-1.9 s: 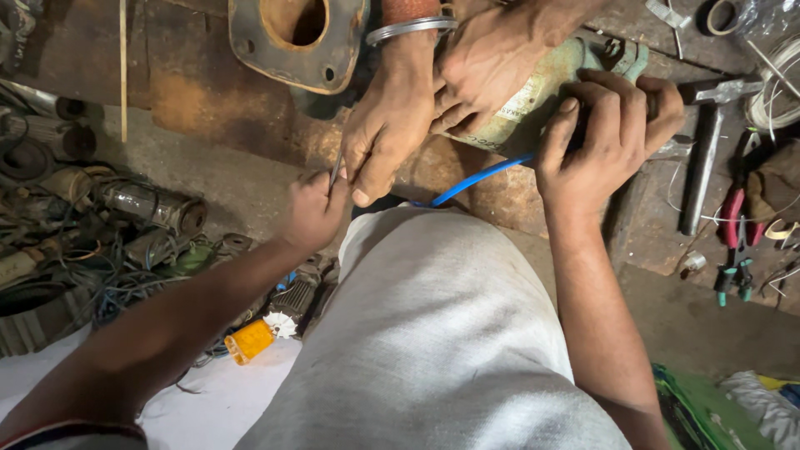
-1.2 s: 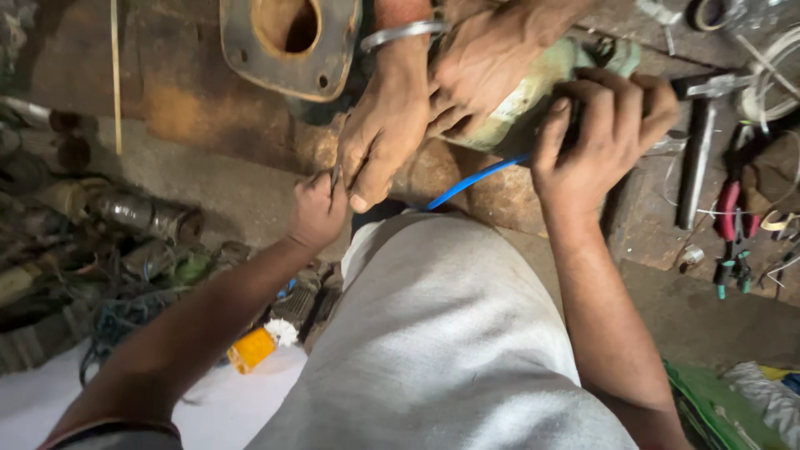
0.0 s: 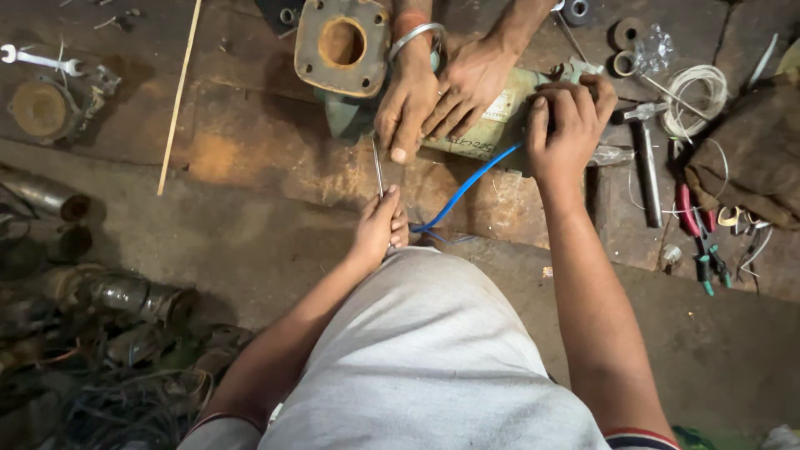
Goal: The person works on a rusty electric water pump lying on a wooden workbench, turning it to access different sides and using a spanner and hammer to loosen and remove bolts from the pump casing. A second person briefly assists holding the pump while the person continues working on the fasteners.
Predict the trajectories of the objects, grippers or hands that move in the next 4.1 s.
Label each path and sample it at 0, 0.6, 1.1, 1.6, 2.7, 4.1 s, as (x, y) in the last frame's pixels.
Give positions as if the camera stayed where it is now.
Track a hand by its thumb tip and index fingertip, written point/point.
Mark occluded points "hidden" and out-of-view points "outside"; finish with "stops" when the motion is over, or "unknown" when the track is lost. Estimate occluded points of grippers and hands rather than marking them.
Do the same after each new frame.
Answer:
rusty teal electric water pump: (456, 100) (459, 101) (459, 101) (448, 105) (410, 102) (403, 102)
long steel ring spanner: (379, 177) (377, 206) (245, 126) (238, 120) stops
heavy hammer with wooden handle: (595, 194) (595, 194) (595, 194) (595, 194) (607, 200) (611, 197)
left hand: (393, 190)/(391, 215) (362, 250)/(361, 257) (265, 146)/(241, 138) (318, 66)/(309, 46) (296, 73)/(305, 63) (269, 71)/(291, 62)
right hand: (540, 99)/(542, 95) (552, 165)/(571, 150) (516, 268)/(534, 259) (529, 274)/(548, 265) (583, 220)/(606, 213) (585, 222)/(606, 213)

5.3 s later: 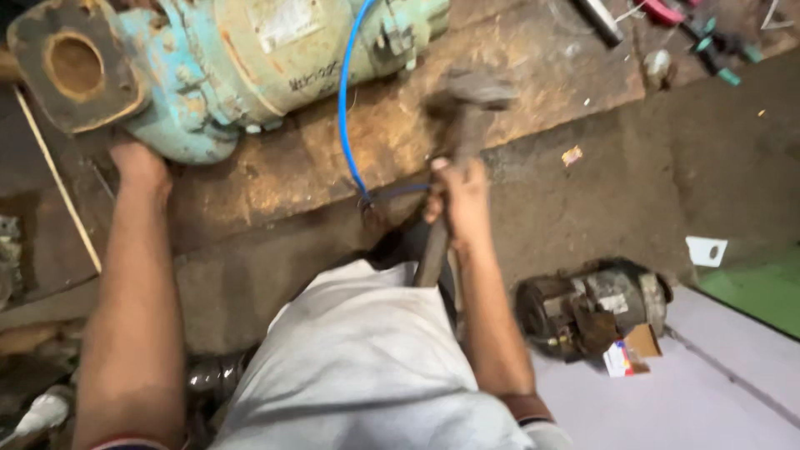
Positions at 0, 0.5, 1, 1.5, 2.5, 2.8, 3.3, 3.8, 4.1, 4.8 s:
rusty teal electric water pump: (244, 53) (245, 53) (257, 61) (262, 67) (256, 146) (259, 156) (261, 156) (245, 113) (240, 92) (251, 75)
heavy hammer with wooden handle: (458, 156) (482, 148) (553, 180) (569, 95) outside outside outside outside (539, 117) (475, 161)
left hand: (116, 97)/(125, 75) (121, 90)/(142, 73) (153, 113)/(136, 88) (118, 102)/(123, 83) (118, 155)/(137, 143) (121, 156)/(136, 145) (120, 150)/(129, 141) (125, 132)/(130, 121) (119, 112)/(146, 102) (104, 120)/(131, 96)
right hand: (440, 168)/(451, 171) (459, 158)/(475, 150) (526, 194)/(543, 181) (539, 128)/(553, 111) outside outside outside (550, 81)/(560, 58) (516, 163)/(528, 149) (453, 180)/(469, 169)

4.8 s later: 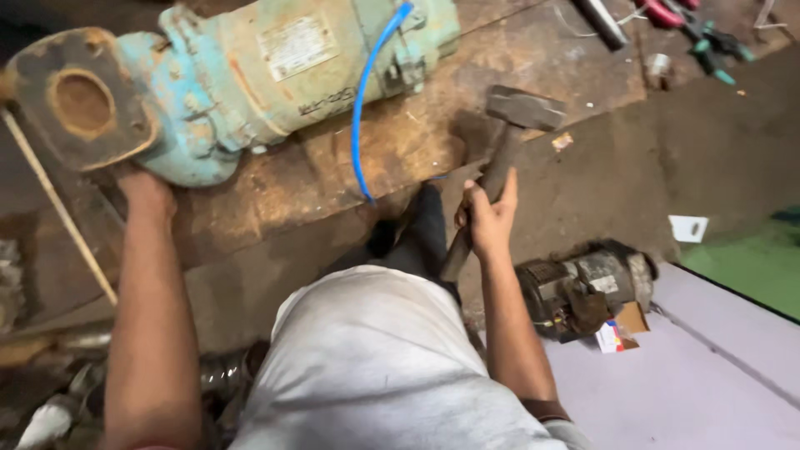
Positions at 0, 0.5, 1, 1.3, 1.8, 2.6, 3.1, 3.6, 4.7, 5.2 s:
rusty teal electric water pump: (250, 77) (262, 67) (289, 52) (287, 43) (285, 49) (298, 47) (286, 61) (273, 72) (258, 84) (311, 69)
heavy hammer with wooden handle: (495, 172) (511, 165) (551, 104) (550, 78) (539, 65) (541, 65) (571, 95) stops
left hand: (103, 133)/(127, 106) (125, 109)/(138, 84) (127, 105)/(117, 87) (127, 99)/(128, 83) (120, 107)/(112, 90) (150, 100)/(155, 85) (157, 105)/(149, 92) (137, 91)/(121, 72) (376, 116)/(362, 122) (357, 146)/(355, 125)
right hand: (464, 182)/(478, 170) (492, 172)/(517, 158) (540, 118)/(573, 100) (532, 92)/(564, 61) (528, 85)/(554, 49) (525, 76)/(560, 39) outside outside (436, 122)/(422, 96) (430, 119)/(411, 95)

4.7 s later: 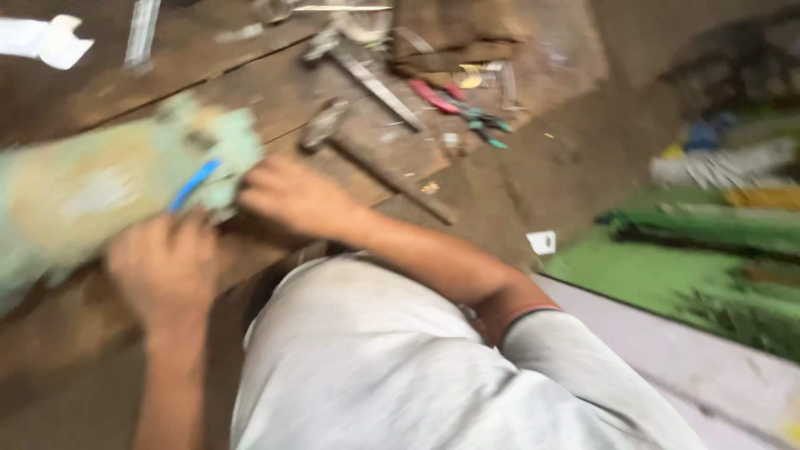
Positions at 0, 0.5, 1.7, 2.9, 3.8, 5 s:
rusty teal electric water pump: (56, 212) (102, 189) (74, 191) (66, 194) (58, 193) (83, 182)
left hand: (205, 219)/(191, 226) (194, 246)/(187, 228) (212, 211)/(208, 201) (209, 213)/(204, 191) (204, 214)/(203, 198) (254, 241)/(248, 231)
right hand: (266, 215)/(247, 196) (259, 213)/(234, 198) (270, 196)/(243, 178) (266, 198)/(242, 183) (269, 198)/(246, 181) (284, 189)/(281, 188)

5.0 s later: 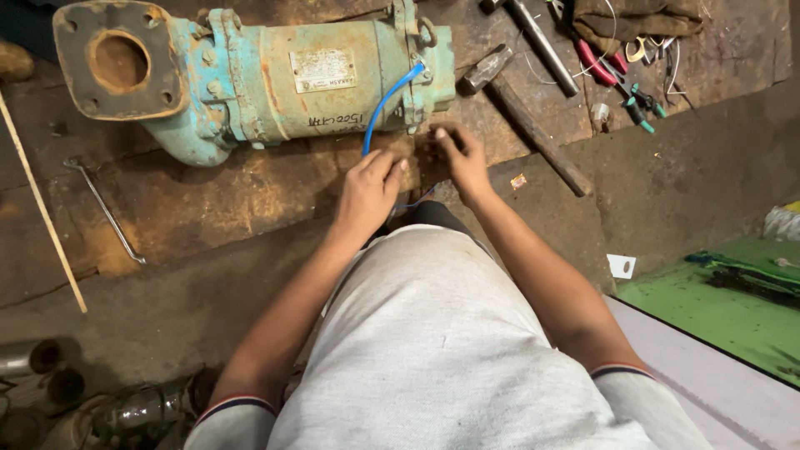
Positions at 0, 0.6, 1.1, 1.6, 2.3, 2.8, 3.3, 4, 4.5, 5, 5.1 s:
long steel ring spanner: (105, 211) (105, 211) (105, 211) (105, 211) (105, 211) (105, 211) (105, 211) (105, 211) (105, 211) (307, 161) (367, 146)
left hand: (404, 165)/(399, 156) (398, 123)/(394, 119) (398, 123)/(393, 117) (398, 126)/(390, 119) (384, 5)/outside (381, 9)/outside (375, 7)/outside (331, 126)/(328, 125) (139, 237)/(93, 244) (258, 195)/(245, 188) (341, 169)/(339, 163)
right hand: (437, 126)/(431, 125) (411, 121)/(408, 117) (411, 121)/(409, 115) (412, 123)/(408, 122) (460, 35)/(444, 14) (450, 9)/(417, 3) (446, 2)/(413, 4) (502, 110)/(483, 119) (462, 142)/(455, 144) (453, 151)/(449, 139) (439, 146)/(439, 126)

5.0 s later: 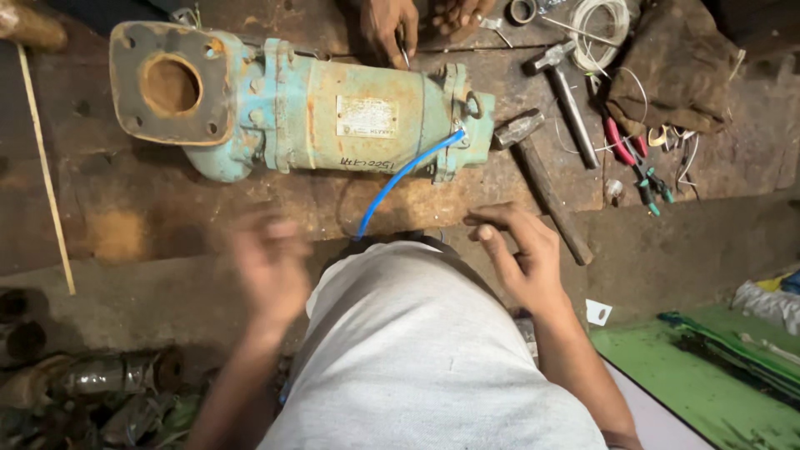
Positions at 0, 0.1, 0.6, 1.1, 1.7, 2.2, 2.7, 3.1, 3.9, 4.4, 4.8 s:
long steel ring spanner: (338, 201) (398, 203) (482, 177) (550, 146) (510, 143) (525, 125) (539, 62) (548, 22) (511, 128) stops
left hand: (282, 229)/(269, 217) (369, 220)/(366, 210) (438, 220)/(437, 226) (452, 119)/(442, 98) (440, 78)/(430, 67) (440, 82)/(435, 62) (438, 80)/(433, 67) (433, 65)/(424, 59) (388, 53)/(372, 52) (390, 67)/(376, 51) (392, 67)/(375, 50)
right hand: (480, 223)/(477, 210) (469, 217)/(473, 199) (466, 208)/(479, 192) (535, 124)/(541, 112) (498, 122)/(500, 118) (506, 85)/(508, 97) unknown

